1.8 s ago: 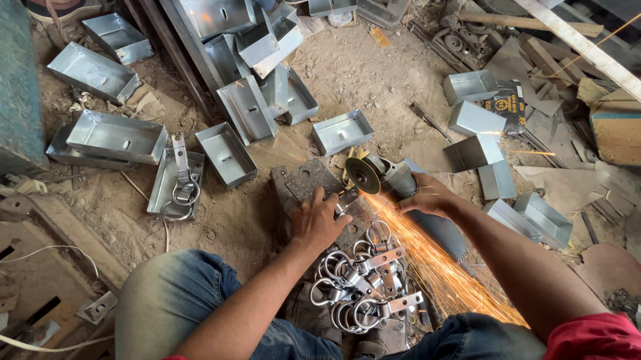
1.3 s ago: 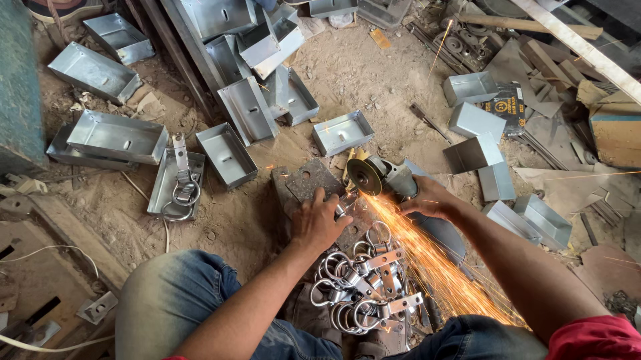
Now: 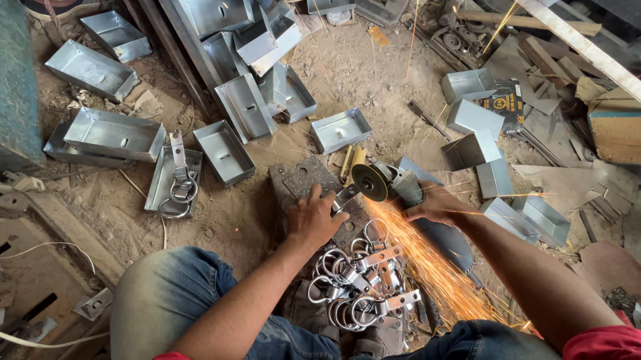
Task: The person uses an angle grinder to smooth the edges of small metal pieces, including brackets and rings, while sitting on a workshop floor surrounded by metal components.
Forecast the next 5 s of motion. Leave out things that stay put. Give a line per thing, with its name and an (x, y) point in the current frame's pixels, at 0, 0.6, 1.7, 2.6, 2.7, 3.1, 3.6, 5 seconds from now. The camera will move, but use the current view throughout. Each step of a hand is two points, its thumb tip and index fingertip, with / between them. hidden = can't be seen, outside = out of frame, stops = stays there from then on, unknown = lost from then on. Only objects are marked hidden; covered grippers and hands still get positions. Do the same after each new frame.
gray angle grinder: (418, 203) (416, 202) (413, 198) (429, 205) (430, 207) (418, 207) (417, 207) (418, 216)
right hand: (405, 220)/(414, 186) (404, 219)/(410, 194) (401, 213)/(402, 191) (419, 216)/(423, 194) (420, 218)/(422, 193) (403, 217)/(408, 193) (403, 215)/(409, 192) (408, 229)/(407, 205)

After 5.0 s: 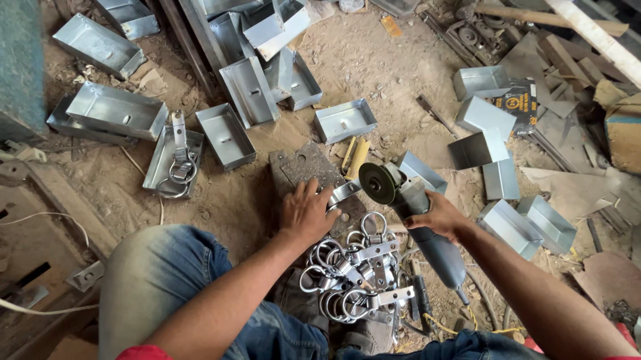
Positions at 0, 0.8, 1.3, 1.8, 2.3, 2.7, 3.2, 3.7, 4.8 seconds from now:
gray angle grinder: (419, 216) (416, 215) (415, 211) (415, 212) (415, 210) (412, 205) (411, 202) (415, 207) (422, 212)
right hand: (407, 228)/(408, 204) (401, 225)/(407, 202) (402, 223)/(405, 199) (400, 221)/(408, 196) (401, 223)/(406, 196) (398, 218)/(406, 194) (396, 214)/(401, 189) (400, 218)/(407, 192) (407, 225)/(413, 197)

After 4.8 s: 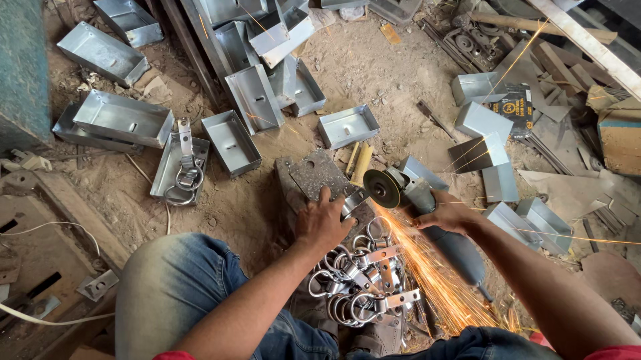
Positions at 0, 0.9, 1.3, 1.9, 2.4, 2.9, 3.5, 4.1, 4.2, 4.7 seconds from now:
gray angle grinder: (430, 215) (421, 208) (420, 204) (435, 221) (464, 225) (500, 258) (480, 246) (482, 243) (481, 243) (465, 232)
steel bracket with ring: (349, 205) (350, 206) (350, 205) (350, 204) (273, 162) (227, 154) (193, 164) stops
steel bracket with ring: hidden hidden hidden hidden hidden hidden (344, 271) (347, 284) (352, 269) (351, 193)
left hand: (353, 223)/(341, 199) (352, 224)/(341, 201) (353, 225)/(341, 200) (352, 222)/(342, 199) (274, 178)/(255, 157) (229, 152)/(211, 134) (346, 267)/(356, 256) (332, 292)/(334, 278) (337, 285)/(339, 261) (348, 213)/(338, 180)
right hand: (415, 227)/(420, 200) (407, 218)/(413, 195) (408, 214)/(409, 189) (420, 231)/(425, 205) (451, 229)/(462, 209) (483, 260)/(503, 241) (461, 252)/(474, 233) (462, 248)/(476, 230) (464, 246)/(477, 229) (451, 238)/(459, 216)

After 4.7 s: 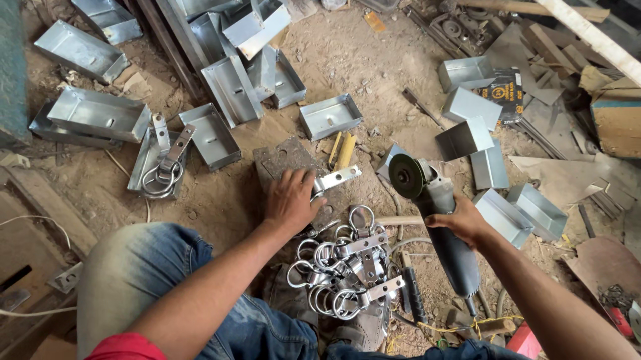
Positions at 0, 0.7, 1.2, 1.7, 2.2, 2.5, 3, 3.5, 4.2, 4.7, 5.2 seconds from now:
gray angle grinder: (444, 218) (406, 205) (403, 204) (402, 203) (405, 202) (403, 200) (400, 199) (402, 198) (396, 193) (396, 191) (400, 196)
steel bracket with ring: (327, 182) (320, 192) stops
left hand: (324, 202)/(314, 169) (325, 213)/(312, 188) stops
right hand: (429, 224)/(439, 203) (392, 213)/(394, 190) (390, 214)/(392, 192) (388, 214)/(394, 190) (389, 214)/(394, 187) (389, 214)/(398, 186) (386, 210)/(392, 185) (388, 213)/(393, 188) (383, 206)/(392, 179) (384, 205)/(388, 182) (388, 209)/(392, 185)

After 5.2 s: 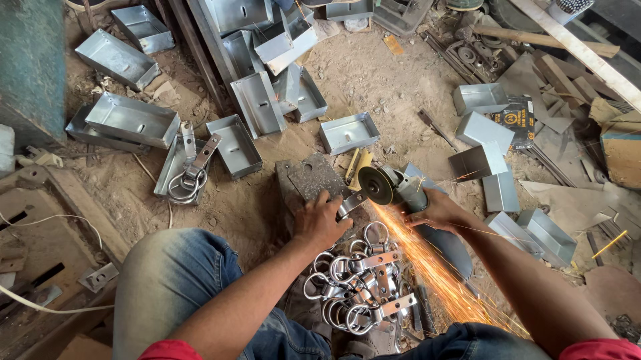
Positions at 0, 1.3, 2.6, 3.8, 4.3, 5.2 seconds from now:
gray angle grinder: (421, 211) (422, 215) (430, 222) (449, 228) (427, 222) (425, 224)
right hand: (409, 223)/(413, 199) (409, 226)/(414, 202) (417, 230)/(420, 206) (437, 236)/(440, 211) (415, 231)/(419, 208) (414, 233)/(419, 208)

